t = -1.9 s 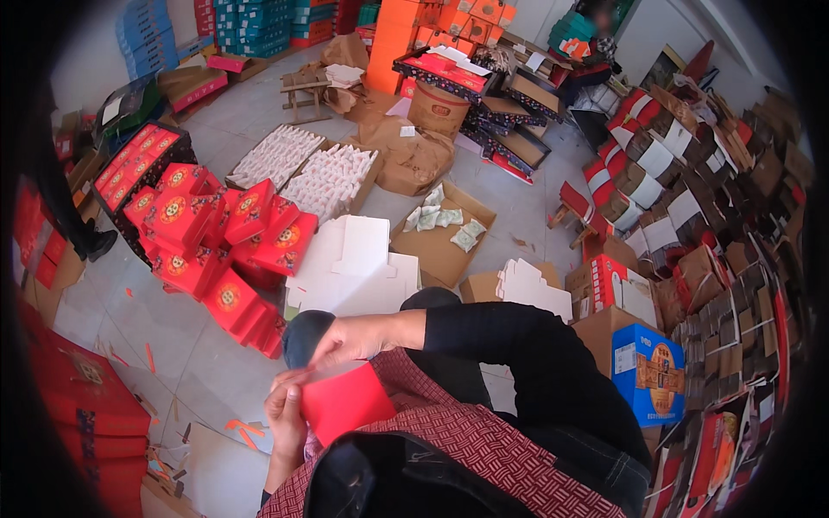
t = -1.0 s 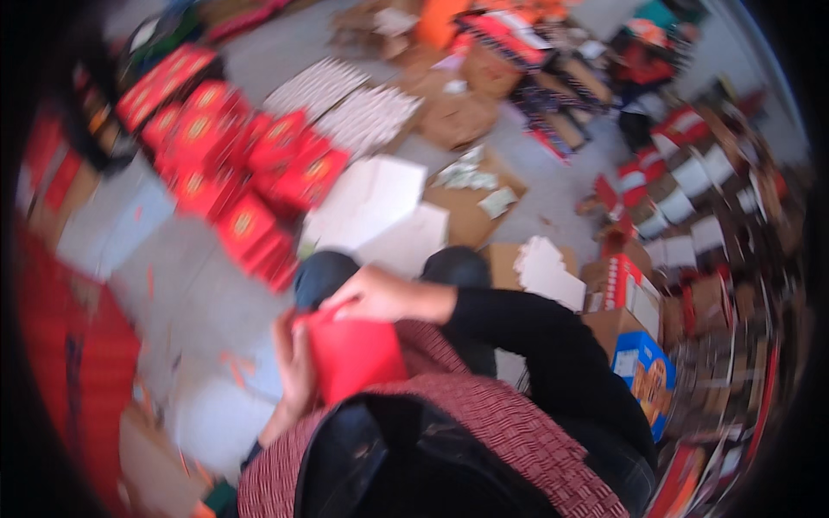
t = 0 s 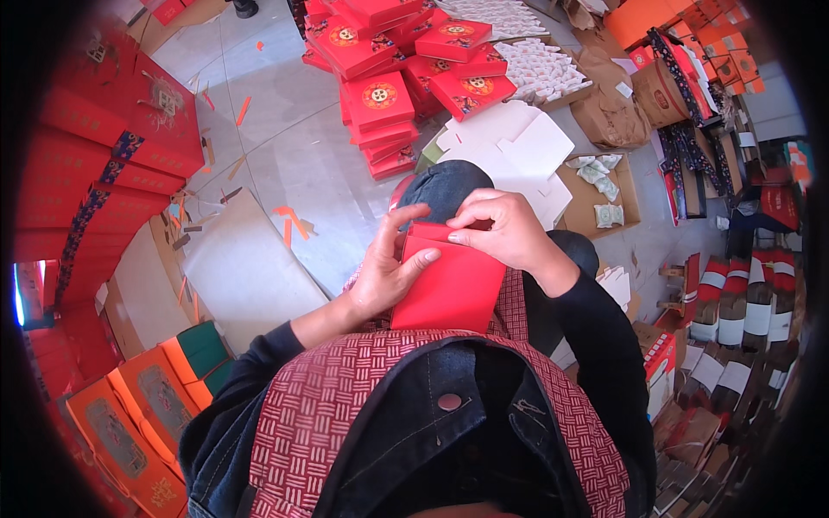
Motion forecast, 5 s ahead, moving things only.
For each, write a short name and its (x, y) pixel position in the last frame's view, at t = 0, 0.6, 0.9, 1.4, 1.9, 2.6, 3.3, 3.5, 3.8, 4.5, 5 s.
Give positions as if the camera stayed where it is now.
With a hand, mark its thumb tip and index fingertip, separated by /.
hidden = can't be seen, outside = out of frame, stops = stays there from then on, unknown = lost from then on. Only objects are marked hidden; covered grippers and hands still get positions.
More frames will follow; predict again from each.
red gift box with gold emblem: (448, 278) (447, 279) (449, 279) (451, 281) (448, 289) (440, 282) (429, 169) (406, 187) (351, 136) (379, 90) (379, 90)
left hand: (435, 254)/(423, 207) (434, 249)/(425, 225) (430, 246)/(421, 228) (431, 248)/(421, 232) (441, 263)/(427, 239) (422, 237)/(422, 234) (367, 194)/(377, 184) (349, 196)/(374, 199) (327, 152)/(344, 158) (374, 126)/(372, 134) (418, 151)/(410, 144)
right hand: (458, 235)/(456, 225) (451, 233)/(456, 227) (475, 197)/(469, 200) (500, 234)/(501, 229) (498, 258)/(503, 251) (504, 238)/(493, 211) (444, 215)/(443, 186) (438, 208)/(445, 169) (519, 214)/(526, 195) (490, 231)/(504, 216) (523, 224)/(549, 225)

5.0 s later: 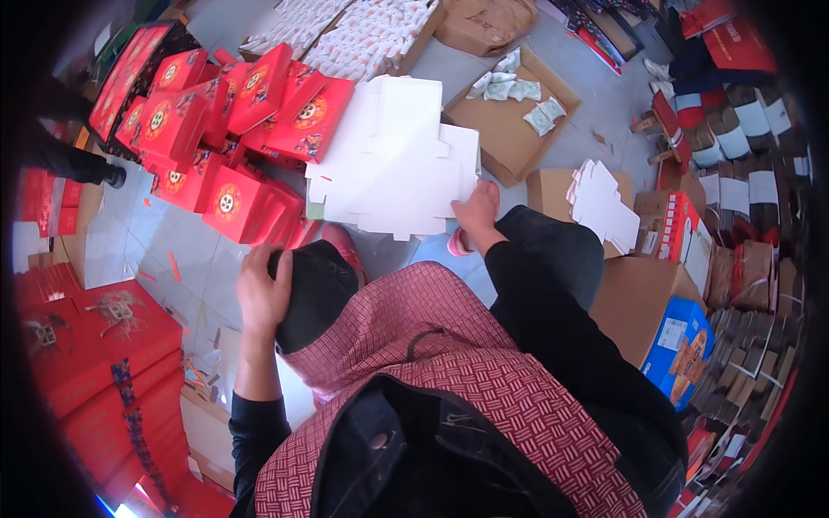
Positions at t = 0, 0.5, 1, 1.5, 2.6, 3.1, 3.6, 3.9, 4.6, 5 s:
flat cardboard carton topped with white blanks: (583, 207) (583, 207) (583, 207) (592, 178) (566, 150) (571, 176) (587, 140) (553, 52) (464, 8) (464, 8)
left hand: (283, 255)/(276, 250) (269, 253)/(266, 249) (240, 261)/(242, 260) (377, 148)/(390, 135) (483, 149)/(481, 142) (478, 137)/(473, 131) (474, 118)/(476, 110) (402, 129)/(408, 112) (344, 147)/(351, 134) (352, 151)/(355, 148)
right hand: (453, 201)/(481, 182) (447, 180)/(469, 149) (556, 256)/(555, 267) (582, 229)/(595, 224) (562, 204)/(555, 201) (574, 234)/(568, 228) (597, 207)/(590, 198) (564, 107)/(556, 101) (449, 33)/(446, 46) (482, 100)/(495, 79)

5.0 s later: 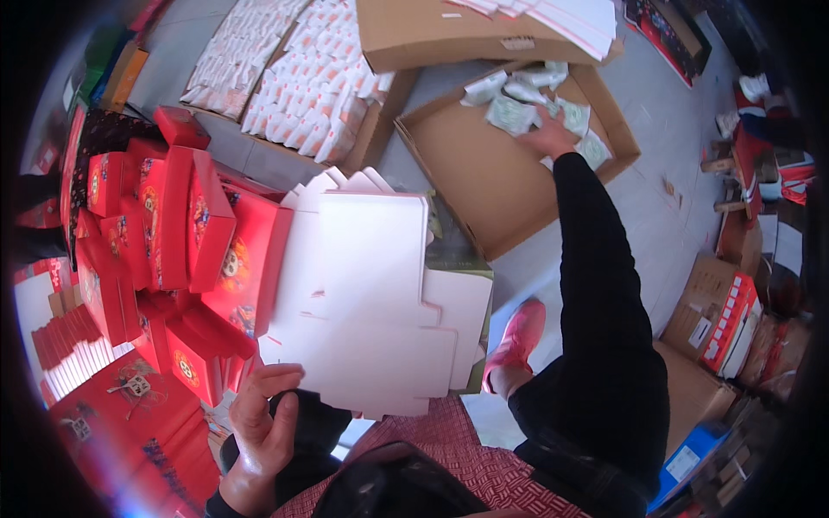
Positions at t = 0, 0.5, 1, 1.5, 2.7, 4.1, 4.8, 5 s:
shallow cardboard tray of green-white packets: (516, 155) (519, 153) (534, 133) (498, 178) (522, 182) stops
red folding box with white inside: (376, 304) (376, 304) (376, 304) (376, 304) (359, 313) (384, 509) (477, 505) (502, 487)
left hand: (288, 395)/(294, 380) (301, 400)/(311, 386) (301, 404)/(313, 391) (298, 414)/(314, 407) (174, 343)/(177, 324) (224, 506)/(234, 470) outside outside
right hand: (518, 139)/(537, 101) (569, 187)/(565, 194) (560, 186)/(558, 181) (579, 176)/(587, 180) (388, 393)/(378, 353) outside (586, 492)/(576, 472) (585, 471)/(577, 451)

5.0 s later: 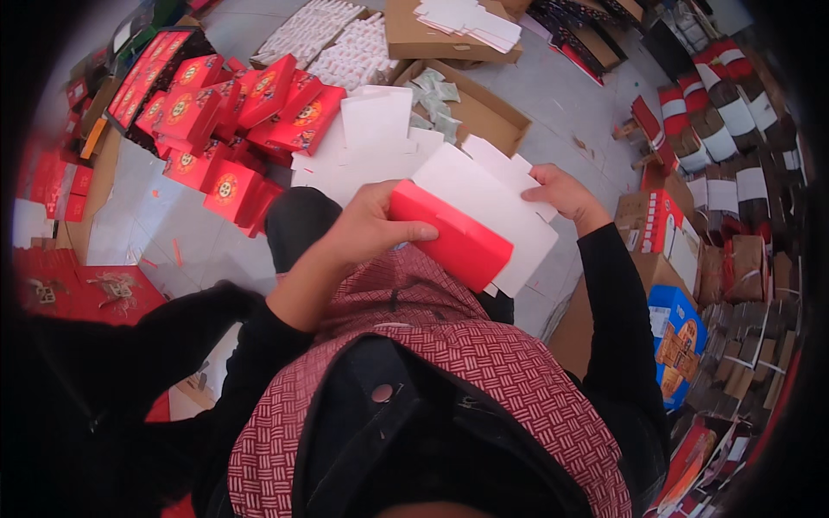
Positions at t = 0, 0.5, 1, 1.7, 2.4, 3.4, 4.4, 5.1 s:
red folding box with white inside: (469, 227) (469, 270) (469, 271) (457, 273) (457, 271) (462, 237) (474, 246) (473, 248)
left hand: (428, 242)/(438, 211) (456, 265)/(455, 239) (456, 268)/(452, 243) (447, 249)/(451, 243) (443, 246)/(448, 243) (435, 195)/(443, 180) (453, 199)/(453, 173) (446, 202)/(453, 195)
right hand: (523, 195)/(511, 184) (496, 232)/(472, 229) (483, 237)/(465, 220) (480, 258)/(459, 234) (489, 274)/(462, 248) (512, 210)/(505, 197) (482, 196)/(468, 183) (514, 194)/(497, 181)

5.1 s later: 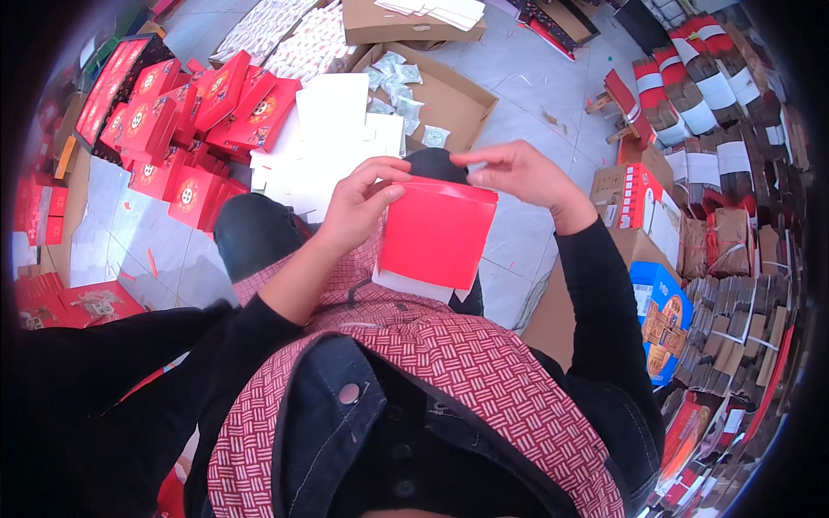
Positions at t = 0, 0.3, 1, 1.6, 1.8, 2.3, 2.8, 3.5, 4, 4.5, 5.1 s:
red folding box with white inside: (435, 234) (437, 233) (434, 232) (434, 234) (434, 235) (414, 239) (311, 132) (292, 98) (290, 133) (360, 296) (366, 263)
green-white snack packet: hidden hidden hidden hidden hidden hidden (409, 101) (398, 35) hidden hidden hidden
left hand: (399, 190)/(407, 181) (402, 187)/(410, 181) (430, 210)/(435, 184) (443, 198)/(440, 184) (451, 194)/(444, 186) (439, 224)/(452, 167) (275, 111)/(269, 101) (249, 92)/(244, 90) (243, 166)/(232, 150) (315, 306)/(290, 260) (319, 226)/(339, 218)
right hand: (472, 175)/(454, 162) (477, 185)/(468, 173) (482, 184)/(482, 183) (490, 183)/(485, 186) (489, 181)/(484, 183) (463, 217)/(459, 201) (425, 98)/(430, 94) (403, 33)/(405, 31) (355, 131)/(392, 85) (395, 275)/(404, 219) (411, 212)/(396, 208)

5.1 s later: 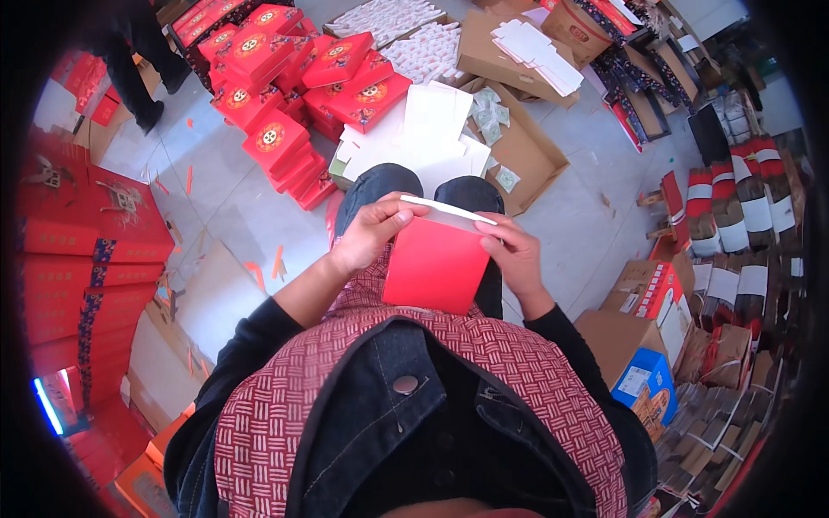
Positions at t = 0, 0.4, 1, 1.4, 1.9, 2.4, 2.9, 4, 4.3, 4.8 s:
red folding box with white inside: (437, 262) (439, 263) (432, 267) (435, 264) (434, 264) (435, 267) (432, 266) (415, 251) (419, 236) (398, 220)
left hand: (410, 213)/(427, 214) (414, 219)/(431, 218) (410, 228)/(417, 208) (418, 241)/(416, 205) (421, 251)/(418, 210) (417, 241)/(417, 223) (413, 239)/(417, 217) (404, 223)/(399, 207) (404, 228)/(373, 180) (359, 189)/(377, 181)
right hand: (492, 232)/(479, 225) (447, 215)/(438, 208) (450, 227)/(434, 215) (451, 223)/(437, 214) (451, 222)/(435, 210) (450, 224)/(436, 214) (450, 229)/(433, 219) (436, 246)/(461, 212) (435, 231)/(450, 202) (428, 213)/(420, 178)

